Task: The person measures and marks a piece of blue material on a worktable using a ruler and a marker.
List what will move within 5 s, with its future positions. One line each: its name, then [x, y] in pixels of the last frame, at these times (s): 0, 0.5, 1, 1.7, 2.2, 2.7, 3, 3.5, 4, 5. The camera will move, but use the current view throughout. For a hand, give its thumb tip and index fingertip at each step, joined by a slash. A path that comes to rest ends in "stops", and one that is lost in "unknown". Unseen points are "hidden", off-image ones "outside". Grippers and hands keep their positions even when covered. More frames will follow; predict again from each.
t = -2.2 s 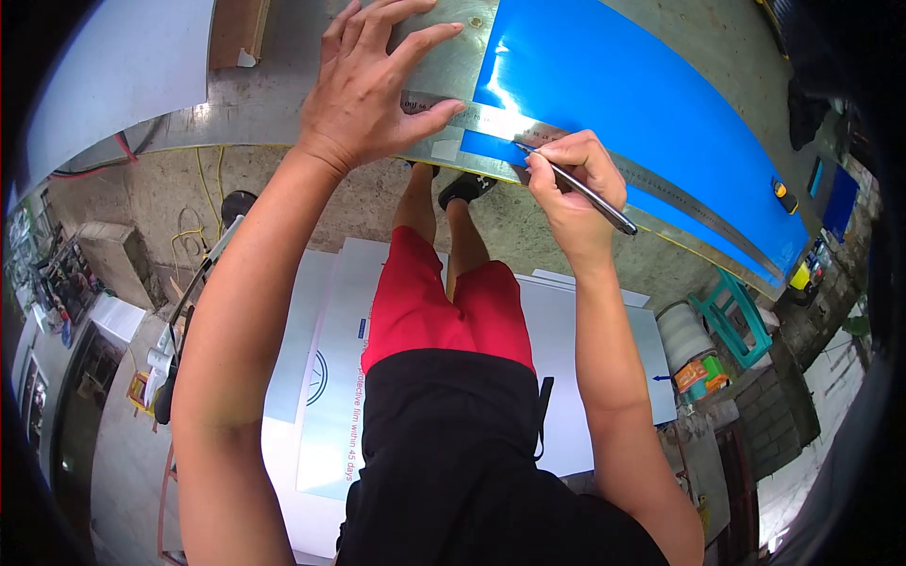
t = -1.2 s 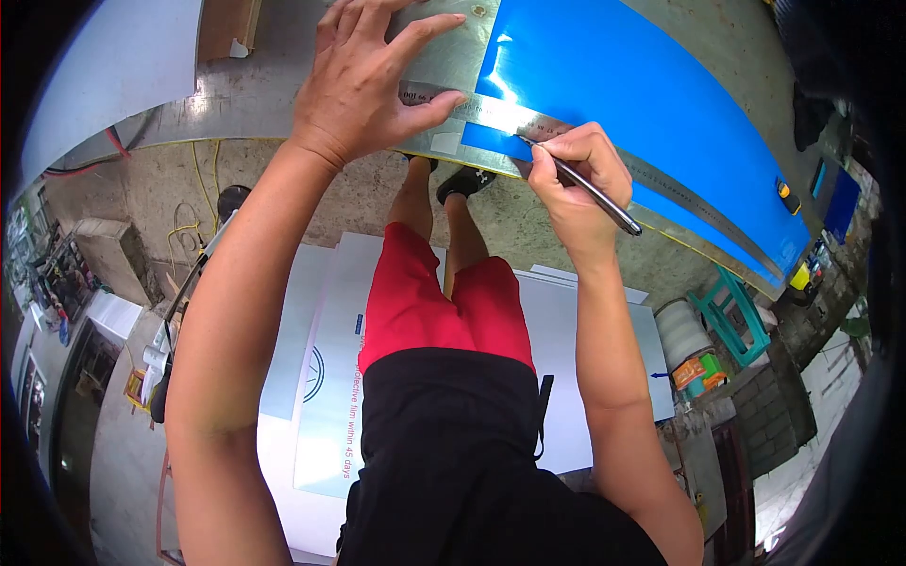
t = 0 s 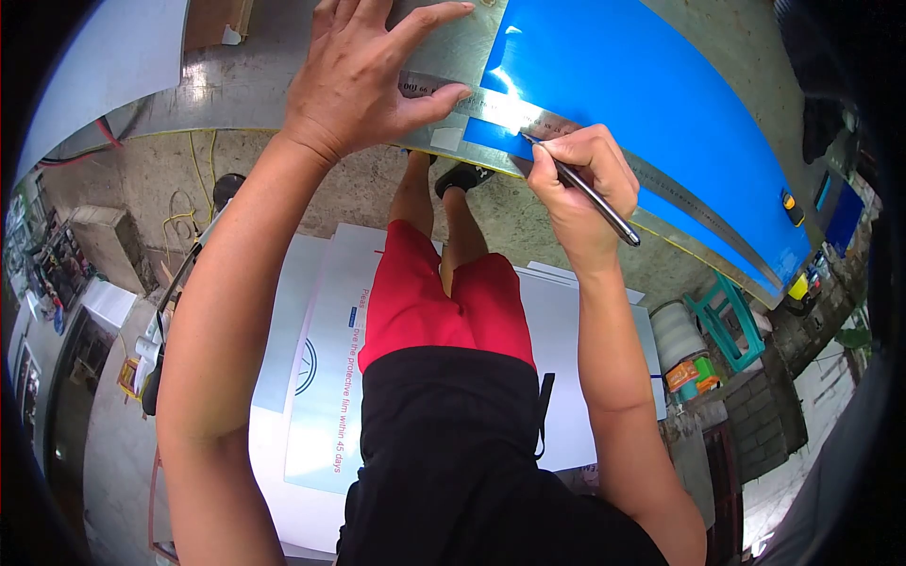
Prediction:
black marker pen: [582, 187] [582, 187] [640, 174] [582, 190] [583, 185] [578, 184] stops
long steel ruler: [648, 175] [648, 177] [672, 198] [651, 182] [651, 180] [645, 178] [643, 177] stops
right hand: [533, 150]/[551, 153] [532, 150]/[552, 152] [598, 140]/[609, 143] [528, 152]/[544, 151] [532, 145]/[551, 147] [528, 145]/[545, 149] [526, 145]/[544, 148] [519, 144]/[539, 145] stops

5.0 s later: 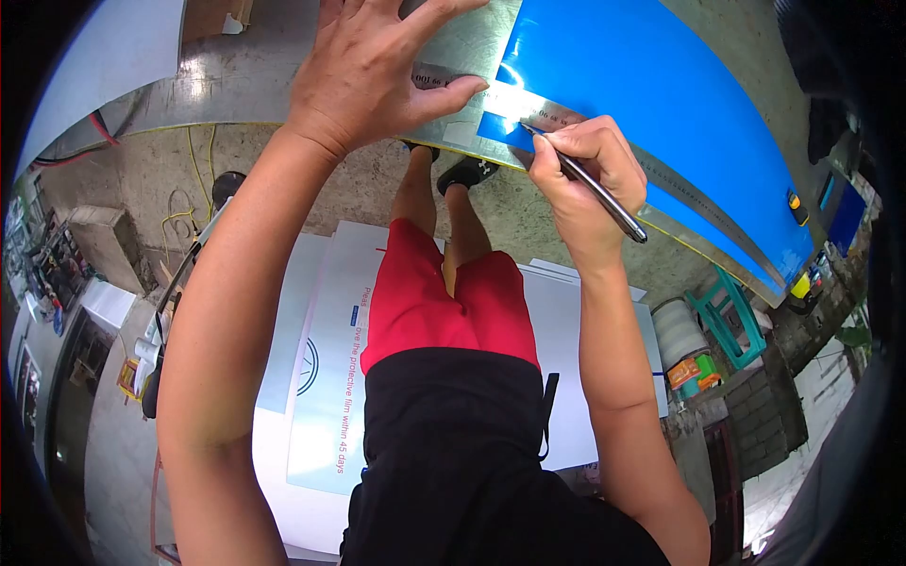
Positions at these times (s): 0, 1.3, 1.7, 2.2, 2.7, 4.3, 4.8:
black marker pen: [587, 181] [640, 183] [587, 190] [580, 179] [579, 187] [569, 178] [568, 178]
long steel ruler: [657, 173] [692, 197] [663, 175] [658, 172] [655, 170] [645, 164] [644, 164]
right hand: [533, 142]/[554, 144] [596, 143]/[613, 137] [535, 149]/[556, 148] [528, 140]/[550, 142] [524, 146]/[546, 149] [515, 138]/[539, 141] [515, 137]/[540, 142]

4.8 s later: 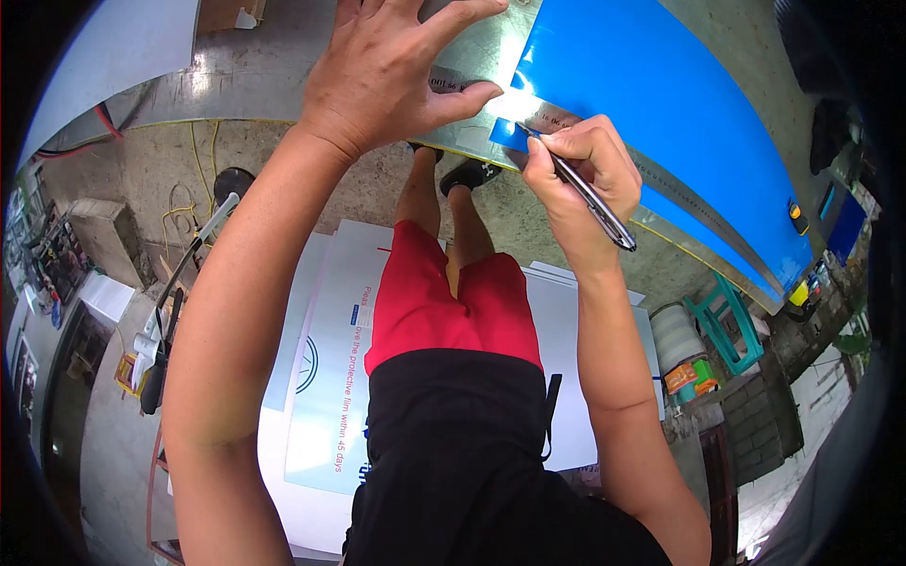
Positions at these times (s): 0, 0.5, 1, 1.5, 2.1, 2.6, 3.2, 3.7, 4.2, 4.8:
black marker pen: [579, 185] [578, 186] [577, 185] [589, 186] [584, 186] [585, 186] [709, 359] [642, 426] [671, 387] [722, 346]
long steel ruler: [654, 175] [653, 175] [653, 174] [658, 177] [663, 183] [666, 182] [701, 209] [742, 258] [745, 260] [742, 250]
right hand: [528, 143]/[552, 150] [528, 144]/[552, 151] [528, 145]/[551, 151] [536, 144]/[556, 148] [531, 143]/[552, 148] [535, 144]/[553, 150] [696, 305]/[696, 311] [644, 403]/[646, 401] [668, 388]/[667, 382] [721, 350]/[720, 344]

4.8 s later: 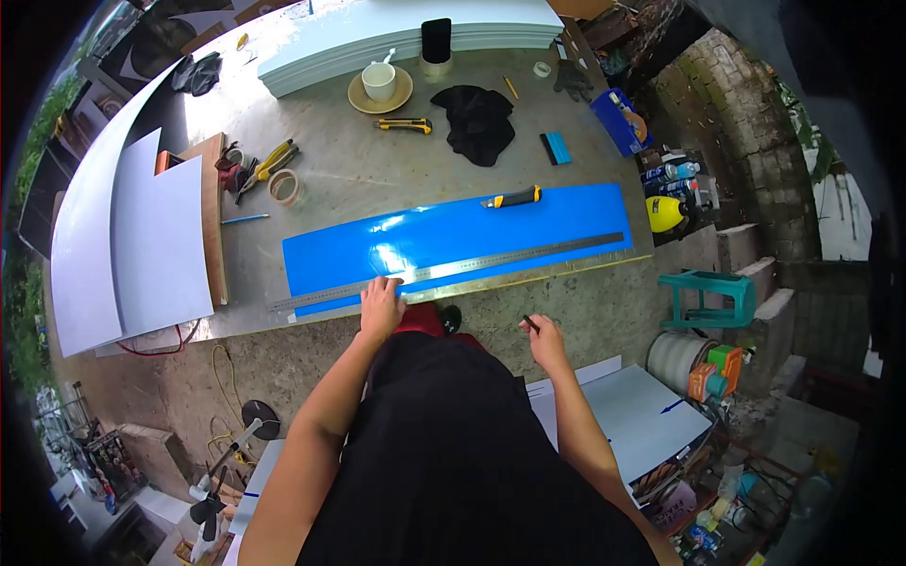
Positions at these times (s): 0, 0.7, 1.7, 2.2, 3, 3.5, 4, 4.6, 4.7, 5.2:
black marker pen: [531, 324] [549, 276] [568, 240] [565, 239] [567, 242] [565, 242] [562, 239] [551, 190] [538, 188] [527, 160]
long steel ruler: [453, 267] [455, 268] [476, 263] [475, 264] [473, 264] [471, 264] [493, 258] [484, 214] stops
yellow utility knife with black grip: [514, 198] [514, 198] [514, 198] [514, 198] [514, 198] [514, 198] [514, 198] [514, 198] [516, 199] [510, 166]
left hand: [402, 304]/[400, 283] [413, 288]/[408, 267] [445, 282]/[427, 263] [449, 283]/[435, 265] [449, 280]/[439, 264] [447, 277]/[440, 264] [442, 270]/[438, 262] [437, 222]/[433, 221] [437, 222]/[433, 220] [434, 214]/[430, 211]
right hand: [534, 327]/[526, 324] [553, 279]/[546, 276] [570, 250]/[568, 230] [570, 250]/[569, 233] [570, 251]/[571, 236] [570, 249]/[571, 237] [569, 240]/[568, 236] [555, 195]/[555, 183] [541, 194]/[541, 178] [531, 165]/[533, 155]

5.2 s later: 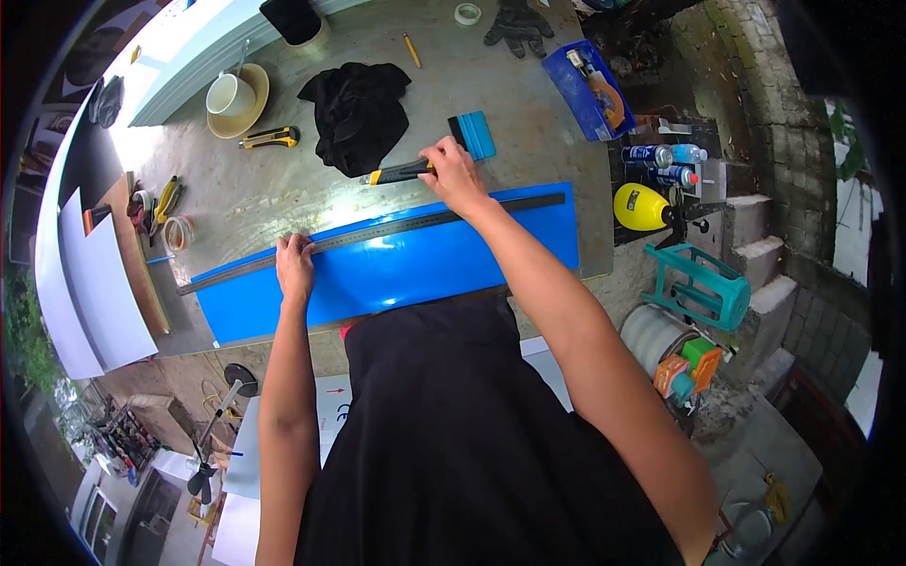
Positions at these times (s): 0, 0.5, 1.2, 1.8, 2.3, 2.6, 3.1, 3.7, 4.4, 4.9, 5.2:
black marker pen: [418, 168] [586, 198] [574, 176] [573, 175] [565, 178] stops
long steel ruler: [368, 233] [371, 227] [375, 216] [381, 215] [387, 218] [383, 222] [383, 222] [384, 220] [394, 218] stops
left hand: [311, 245]/[307, 242] [322, 254]/[307, 236] [339, 267]/[318, 233] [363, 265]/[339, 236] [427, 245]/[403, 221] stops
right hand: [424, 174]/[425, 160] [570, 200]/[576, 204] [555, 193]/[568, 196] stops

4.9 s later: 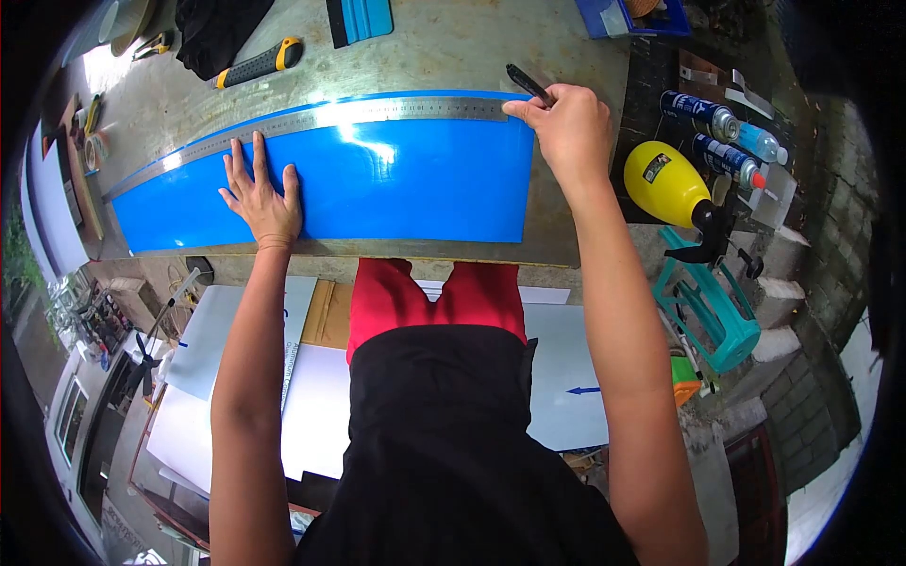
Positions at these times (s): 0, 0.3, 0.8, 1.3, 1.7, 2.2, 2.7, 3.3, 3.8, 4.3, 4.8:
black marker pen: [531, 85] [531, 85] [532, 86] [533, 84] [536, 84] [536, 83] [423, 273] [171, 300] [120, 254] [113, 219] [122, 202]
long steel ruler: [307, 120] [308, 119] [308, 119] [311, 118] [310, 115] [311, 108] [269, 98] [269, 98] [269, 98] [275, 128] [283, 132]
right hand: [511, 111]/[536, 118] [508, 107]/[538, 117] [508, 108]/[537, 116] [510, 110]/[537, 116] [511, 109]/[539, 116] [510, 109]/[542, 111] [389, 264]/[402, 267] [158, 290]/[171, 293] [120, 256]/[118, 255] [116, 213]/[111, 211] [125, 197]/[121, 195]

